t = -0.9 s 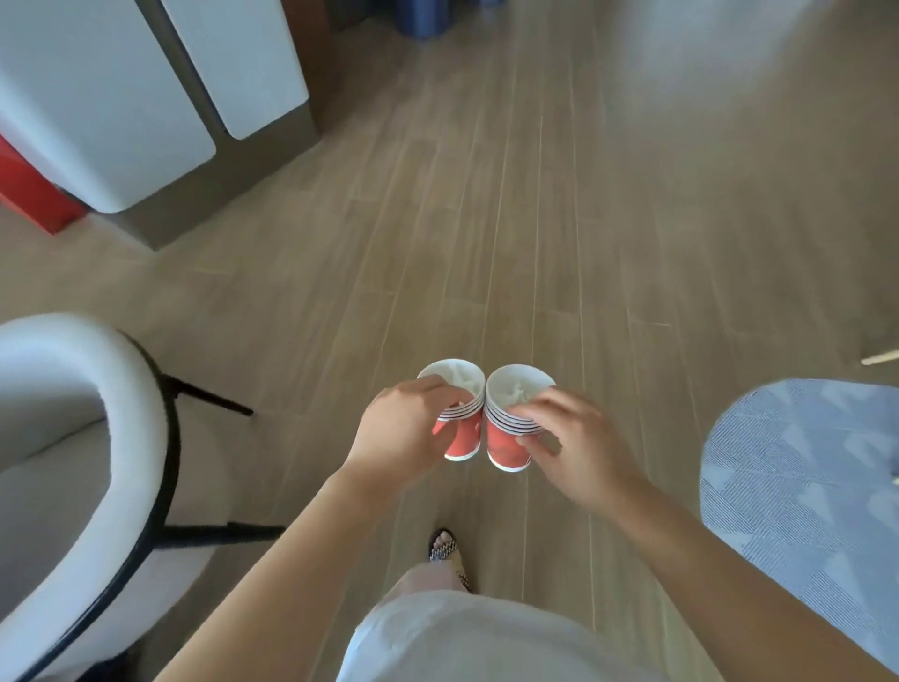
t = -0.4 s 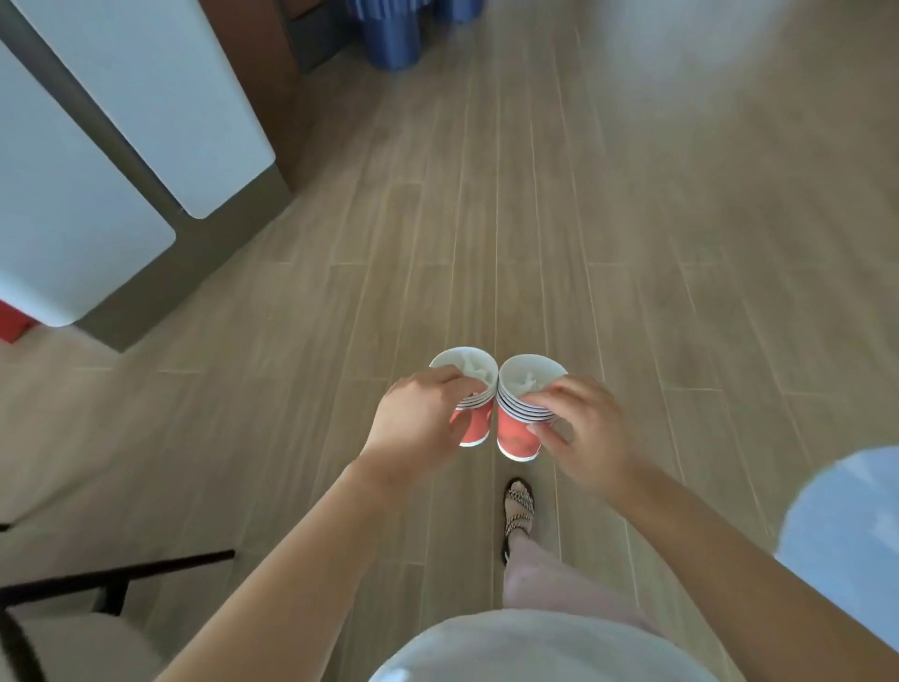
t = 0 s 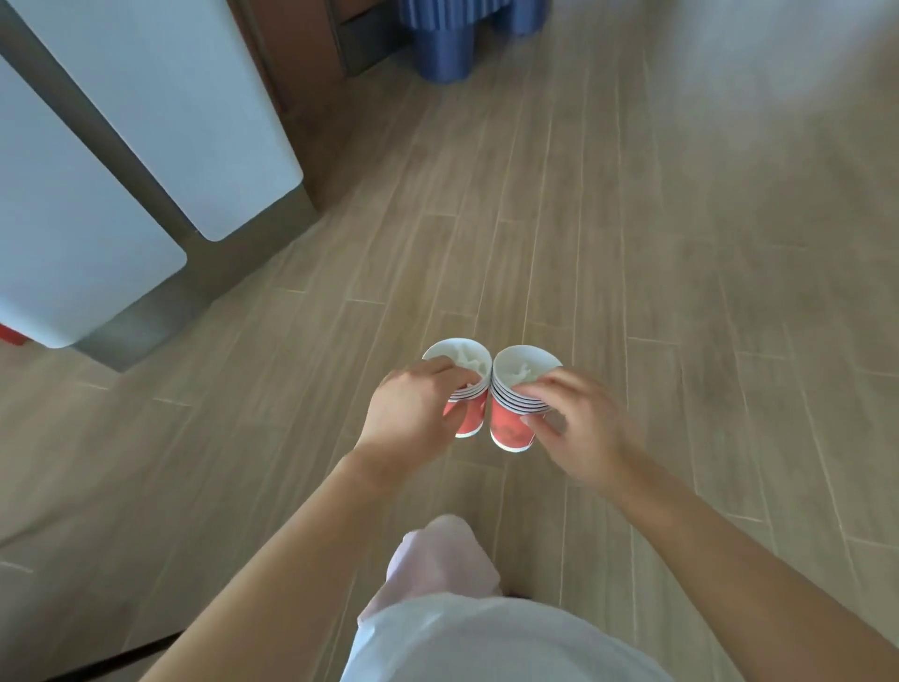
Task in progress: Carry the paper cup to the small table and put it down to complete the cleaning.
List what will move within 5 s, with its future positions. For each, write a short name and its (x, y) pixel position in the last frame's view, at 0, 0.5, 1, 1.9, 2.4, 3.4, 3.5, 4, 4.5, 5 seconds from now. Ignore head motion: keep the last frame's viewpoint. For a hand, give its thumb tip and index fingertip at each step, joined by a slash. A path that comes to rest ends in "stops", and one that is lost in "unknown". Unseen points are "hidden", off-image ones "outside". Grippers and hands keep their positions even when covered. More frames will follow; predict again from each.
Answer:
stack of red paper cups: (461, 381) (420, 137) (456, 54) outside outside outside outside outside outside outside
stack of red paper cups: (521, 392) (461, 149) (487, 54) outside outside outside outside outside outside outside
left hand: (459, 402)/(471, 385) (418, 150)/(427, 142) (454, 59)/(462, 53) outside outside outside outside outside outside outside
right hand: (529, 414)/(515, 389) (470, 167)/(466, 151) (491, 66)/(488, 51) outside outside outside outside outside outside outside

